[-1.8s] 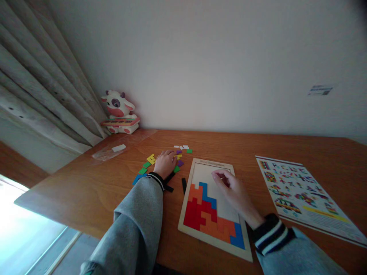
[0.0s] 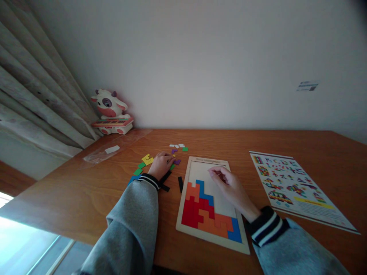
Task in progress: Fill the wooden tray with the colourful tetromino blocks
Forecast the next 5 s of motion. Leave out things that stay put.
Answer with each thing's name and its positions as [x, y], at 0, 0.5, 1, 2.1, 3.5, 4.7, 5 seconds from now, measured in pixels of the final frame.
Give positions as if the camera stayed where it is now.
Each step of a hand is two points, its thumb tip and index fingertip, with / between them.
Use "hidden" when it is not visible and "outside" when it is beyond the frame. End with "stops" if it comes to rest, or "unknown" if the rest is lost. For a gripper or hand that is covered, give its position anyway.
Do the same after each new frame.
yellow block: [174, 157] [170, 157] hidden [196, 170] [200, 176] [193, 179] [194, 182]
left hand: [174, 159]/[175, 159] [172, 158]/[171, 155] [182, 162]/[184, 157] [196, 171]/[195, 166] [202, 178]/[201, 176] [193, 174]/[192, 171] [194, 179]/[197, 178]
right hand: [211, 172]/[209, 173] [212, 171]/[210, 171] [212, 171]/[210, 171] [209, 175]/[208, 174] [205, 178]/[203, 178] stops

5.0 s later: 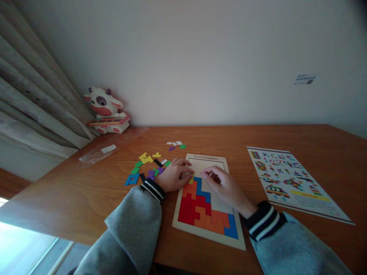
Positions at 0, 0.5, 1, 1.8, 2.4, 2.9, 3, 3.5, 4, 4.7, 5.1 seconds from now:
yellow block: [157, 155] [157, 155] [158, 155] [159, 154] [164, 153] [166, 156] [166, 155] [164, 153] [164, 155] [159, 154] [156, 154]
left hand: [192, 176]/[194, 175] [186, 175]/[194, 175] [165, 160]/[169, 156] [157, 157]/[158, 155] [162, 157]/[164, 156] [163, 158]/[164, 156] [162, 156]/[163, 155] [162, 157]/[165, 156] [166, 157]/[166, 157] [162, 154]/[159, 159] [160, 155]/[155, 159]

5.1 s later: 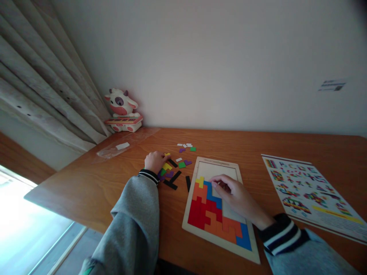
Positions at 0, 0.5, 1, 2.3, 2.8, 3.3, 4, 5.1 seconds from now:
yellow block: [167, 154] [170, 155] hidden [235, 206] [231, 214] [232, 225] [231, 215] [228, 213]
left hand: [170, 155]/[165, 159] [173, 155]/[170, 154] [171, 153]/[173, 152] [209, 181]/[212, 180] [205, 180]/[213, 179] [205, 179]/[210, 178] [211, 184]/[216, 181] [168, 158]/[165, 156]
right hand: [213, 183]/[209, 183] [213, 184]/[209, 183] [213, 183]/[209, 183] [238, 203]/[233, 196] [229, 208]/[227, 206] [232, 223]/[227, 208] [229, 209]/[227, 209] [229, 209]/[226, 203]

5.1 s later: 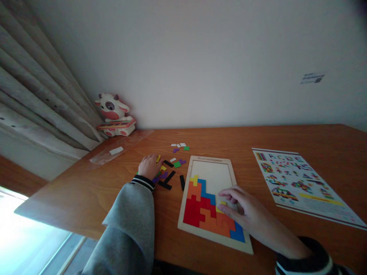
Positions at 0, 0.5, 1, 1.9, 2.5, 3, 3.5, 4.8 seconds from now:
yellow block: hidden hidden hidden [162, 164] [166, 165] [168, 164] [217, 185] [241, 188]
yellow block: [158, 158] [161, 159] hidden hidden hidden hidden [205, 183] [206, 172]
left hand: [162, 159]/[159, 158] [162, 160]/[160, 157] [166, 168]/[166, 168] [166, 166]/[163, 163] [171, 168]/[167, 161] [172, 166]/[170, 161] [212, 188]/[213, 183] [213, 174]/[210, 172]
right hand: [221, 204]/[219, 199] [221, 201]/[219, 197] [221, 201]/[219, 197] [221, 200]/[219, 197] [222, 200]/[220, 198] [221, 200]/[219, 195] [220, 198]/[219, 195] [236, 193]/[235, 195]

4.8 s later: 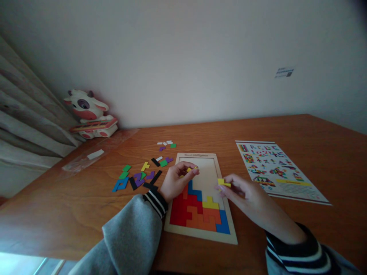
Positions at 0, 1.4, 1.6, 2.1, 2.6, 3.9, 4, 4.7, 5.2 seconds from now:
yellow block: [224, 183] [219, 196] [220, 201] stops
yellow block: [190, 170] [198, 184] [199, 187] [200, 194] [193, 175] [197, 169] [202, 174] [195, 170] [197, 180]
left hand: [198, 171]/[196, 169] [207, 188]/[206, 187] [208, 193]/[208, 191] [208, 201]/[212, 200] [203, 179]/[200, 177] [198, 172]/[196, 167] [199, 175]/[200, 172] [195, 171]/[192, 163] [197, 175]/[198, 171]
right hand: [220, 187]/[219, 189] [221, 188]/[216, 187] [218, 191]/[212, 192] [216, 195]/[217, 191] [218, 190]/[217, 190] [217, 188]/[213, 179] [218, 186]/[213, 175] [218, 188]/[212, 179] [217, 189]/[212, 179]

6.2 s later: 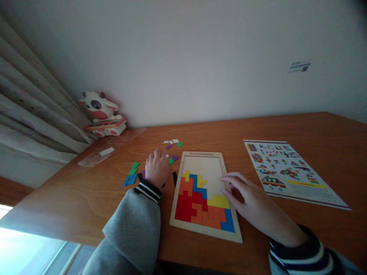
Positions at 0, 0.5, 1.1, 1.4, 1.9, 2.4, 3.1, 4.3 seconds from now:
yellow block: hidden hidden [211, 190] [215, 183] [212, 184] [213, 182] [214, 178] [213, 184]
left hand: [167, 159]/[166, 155] [159, 162]/[160, 161] [209, 191]/[209, 188] [208, 185]/[209, 182] [210, 188]/[211, 187] [202, 183]/[203, 178] [134, 182]/[136, 185] [134, 179]/[131, 180]
right hand: [227, 189]/[220, 182] [227, 188]/[222, 183] [222, 189]/[216, 181] [217, 190]/[214, 186] [220, 188]/[217, 187] [223, 186]/[220, 182] [227, 182]/[225, 179] [227, 187]/[227, 184]

